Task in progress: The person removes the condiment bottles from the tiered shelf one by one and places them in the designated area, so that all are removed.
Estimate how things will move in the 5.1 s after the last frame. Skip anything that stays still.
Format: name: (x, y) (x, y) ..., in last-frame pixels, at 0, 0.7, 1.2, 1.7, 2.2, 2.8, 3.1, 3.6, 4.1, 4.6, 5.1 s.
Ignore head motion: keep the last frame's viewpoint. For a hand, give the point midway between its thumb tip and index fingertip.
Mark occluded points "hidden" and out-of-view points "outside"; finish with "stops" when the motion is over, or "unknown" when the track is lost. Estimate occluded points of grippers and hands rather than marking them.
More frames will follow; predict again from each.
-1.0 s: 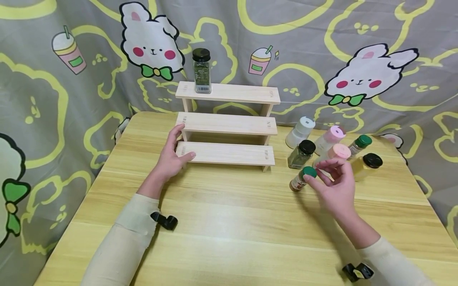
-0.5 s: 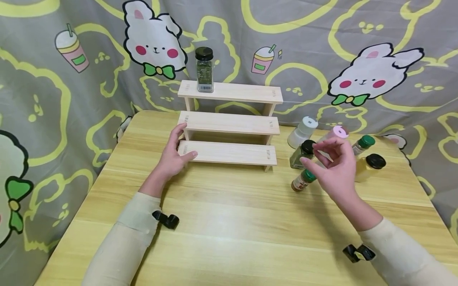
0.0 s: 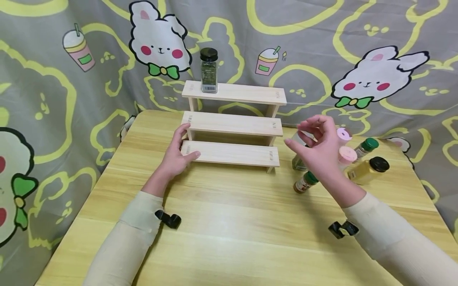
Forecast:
glass herb jar with black lid: (209, 71) (209, 71) (209, 71) (209, 71) (209, 71) (209, 69) (209, 70) (208, 69) (216, 72) (233, 73) (264, 81)
right hand: (298, 130) (268, 102) (247, 84) (226, 71) (215, 65) (206, 61) (206, 62) (205, 62) (212, 63) (230, 65) (261, 74)

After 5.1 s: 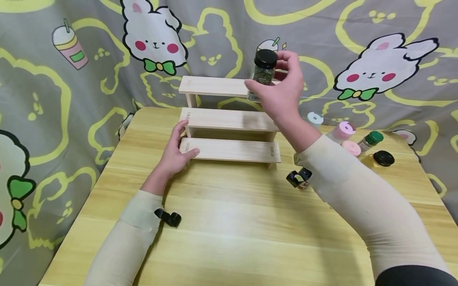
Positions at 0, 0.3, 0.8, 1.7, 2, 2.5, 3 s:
glass herb jar with black lid: (262, 75) (278, 81) (305, 94) (346, 127) (354, 138) (357, 159) (354, 173)
right hand: (259, 67) (276, 73) (304, 83) (350, 118) (358, 131) (361, 154) (358, 171)

